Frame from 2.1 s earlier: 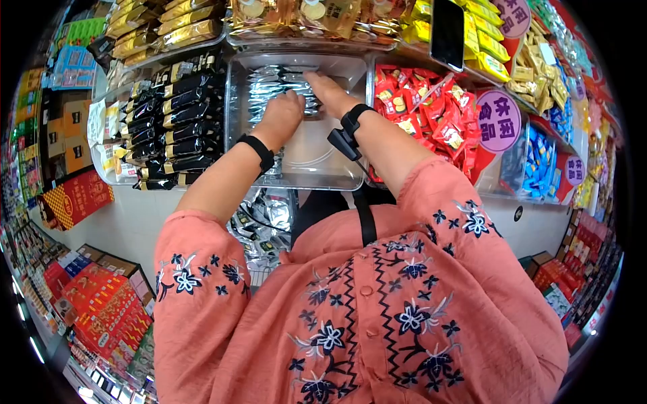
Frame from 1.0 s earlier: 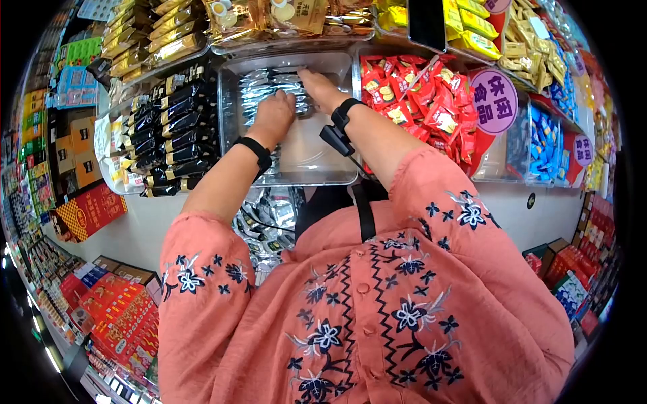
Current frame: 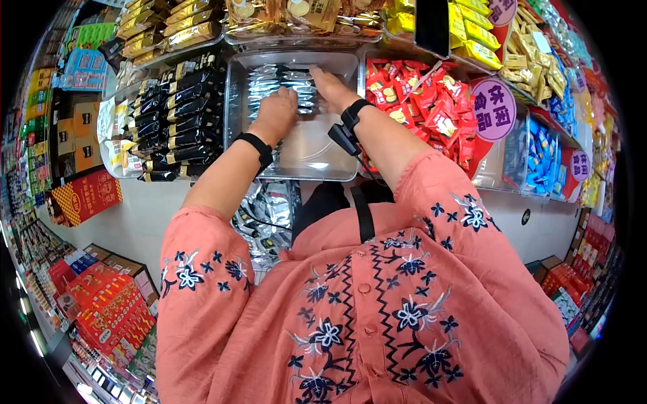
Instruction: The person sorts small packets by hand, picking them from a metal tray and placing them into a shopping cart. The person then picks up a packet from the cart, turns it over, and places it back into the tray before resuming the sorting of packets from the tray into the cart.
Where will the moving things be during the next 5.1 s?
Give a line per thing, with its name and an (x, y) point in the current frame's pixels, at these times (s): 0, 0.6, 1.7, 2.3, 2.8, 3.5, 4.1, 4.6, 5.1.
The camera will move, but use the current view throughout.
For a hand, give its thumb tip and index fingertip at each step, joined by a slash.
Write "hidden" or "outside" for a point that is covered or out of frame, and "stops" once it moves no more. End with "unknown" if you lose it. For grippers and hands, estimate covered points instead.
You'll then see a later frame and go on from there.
silver packet with green label: hidden hidden hidden (235, 218) (240, 222) (229, 245) (232, 236) (226, 245) (261, 175)
left hand: (295, 117)/(288, 99) (288, 112)/(276, 93) (271, 256)/(270, 262) (241, 221)/(234, 224) (236, 219)/(239, 220) (240, 253)/(242, 250) (231, 241)/(230, 231) (225, 241)/(229, 228) (226, 224)/(226, 215)
right hand: (311, 67)/(308, 74) (318, 57)/(318, 66) (283, 226)/(289, 226) (273, 216)/(280, 216) (268, 220)/(276, 220) (233, 239)/(233, 232) (237, 236)/(237, 228) (242, 249)/(236, 239) (272, 154)/(277, 156)

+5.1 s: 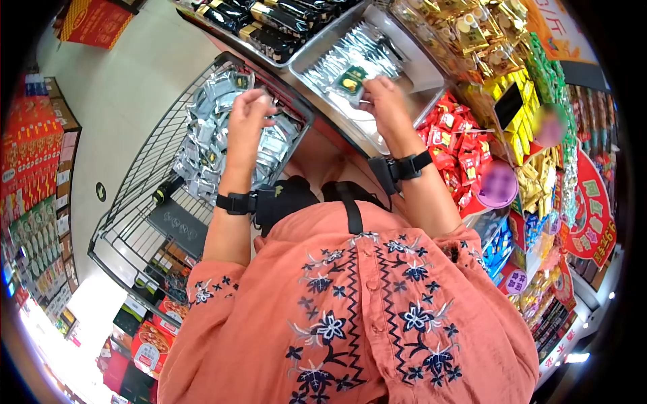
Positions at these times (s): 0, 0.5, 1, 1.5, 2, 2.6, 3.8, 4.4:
silver packet with green label: (351, 83) (354, 103) (352, 101) (352, 101) (352, 101) (352, 101) hidden hidden
silver packet with green label: hidden hidden hidden hidden (254, 117) (268, 130) (353, 102) (353, 104)
left hand: (264, 98)/(263, 94) (239, 124)/(238, 124) (256, 110)/(254, 113) (265, 103)/(255, 110) (246, 117)/(251, 112) (241, 130)/(256, 141) (251, 123)/(262, 127) (238, 100)/(232, 95)
right hand: (364, 79)/(366, 84) (361, 104)/(360, 104) (361, 108)/(362, 110) (372, 94)/(371, 90) (289, 123)/(277, 101) (278, 127)/(275, 132) (367, 106)/(365, 109) (364, 85)/(357, 82)

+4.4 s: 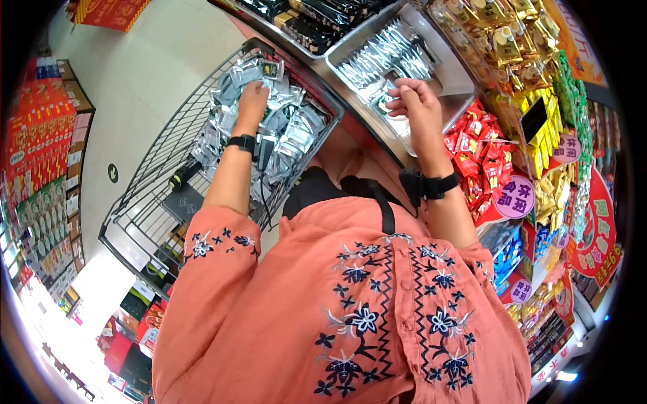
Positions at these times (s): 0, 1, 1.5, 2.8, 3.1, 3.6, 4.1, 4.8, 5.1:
silver packet with green label: (270, 70) (272, 79) (288, 109) (348, 107) (404, 87) (388, 103) stops
silver packet with green label: hidden hidden hidden hidden hidden hidden (246, 79) (245, 76) (252, 92)
left hand: (266, 88)/(259, 83) (273, 85)/(262, 80) (280, 112)/(282, 118) (329, 103)/(335, 108) (310, 99)/(317, 101) (287, 111)/(291, 115) (261, 107)/(254, 103) (255, 93)/(255, 82) (244, 93)/(245, 98)
right hand: (405, 88)/(396, 83) (345, 121)/(339, 121) (316, 111)/(309, 109) (368, 107)/(361, 103) (413, 95)/(410, 94) (398, 110)/(400, 109) (402, 85)/(396, 79) (349, 110)/(342, 109) (335, 110)/(329, 109)

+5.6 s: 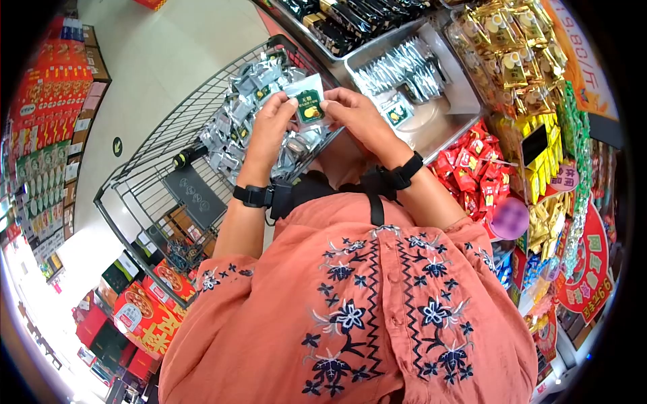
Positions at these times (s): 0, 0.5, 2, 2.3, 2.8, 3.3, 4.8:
silver packet with green label: (307, 103) (336, 109) (415, 111) (429, 100) (400, 118) stops
left hand: (293, 100)/(299, 100) (316, 93)/(319, 96) (396, 89)/(396, 90) (381, 76)/(375, 76) (297, 95)/(298, 99) (264, 112)/(261, 111) (301, 108)/(300, 104)
right hand: (325, 105)/(320, 104) (349, 109)/(344, 108) (431, 101)/(418, 104) (431, 96)/(427, 97) (406, 118)/(403, 117) (418, 114)/(418, 113) (325, 96)/(320, 97)

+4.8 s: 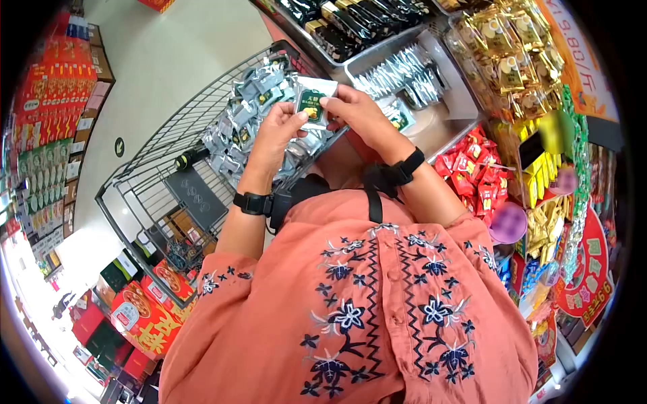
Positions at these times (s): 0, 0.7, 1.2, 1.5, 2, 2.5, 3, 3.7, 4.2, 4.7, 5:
silver packet with green label: (312, 103) (318, 102) (378, 104) (414, 107) (396, 120) stops
silver packet with green label: hidden hidden hidden hidden hidden (265, 151) (264, 149) (263, 130) (310, 124) (344, 108) (357, 107)
left hand: (302, 111)/(301, 107) (321, 105)/(337, 114) (362, 98)/(364, 97) (331, 93)/(331, 95) (288, 116)/(289, 119) (259, 122)/(259, 125) (262, 156)/(261, 137) (264, 137)/(257, 132) (304, 110)/(304, 104) (326, 106)/(329, 110) (340, 104)/(342, 106)
right hand: (325, 100)/(320, 101) (347, 116)/(327, 107) (392, 104)/(388, 109) (422, 110)/(418, 112) (404, 127)/(403, 127) (423, 102)/(416, 97) (355, 110)/(349, 111) (346, 114)/(341, 114) (328, 115)/(326, 108) (359, 115)/(355, 116) (367, 118)/(365, 124)

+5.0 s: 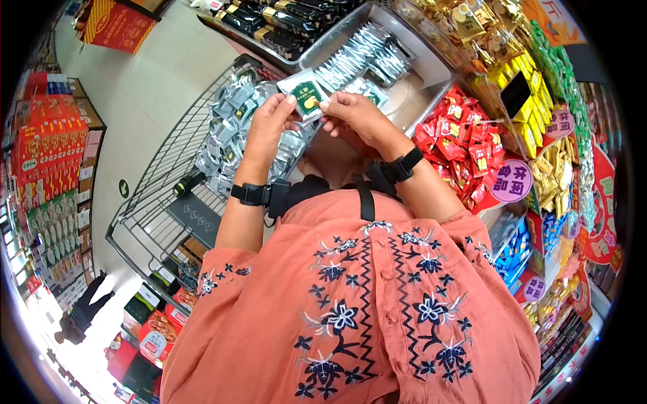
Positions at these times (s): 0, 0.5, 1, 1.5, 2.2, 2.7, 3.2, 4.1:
silver packet with green label: (306, 96) (340, 83) (372, 91) (364, 81) (347, 92) (375, 96) (369, 105) (374, 105)
left hand: (292, 98)/(298, 101) (309, 88)/(316, 89) (299, 97)/(304, 100) (311, 90)/(317, 87) (336, 91)/(342, 79) (289, 95)/(294, 93) (267, 125)/(269, 127) (284, 134)/(276, 131)
right hand: (323, 104)/(324, 111) (354, 85)/(351, 84) (379, 97)/(381, 98) (372, 85)/(374, 84) (350, 83)/(355, 75) (385, 96)/(382, 98) (377, 107)/(376, 108) (382, 106)/(394, 107)

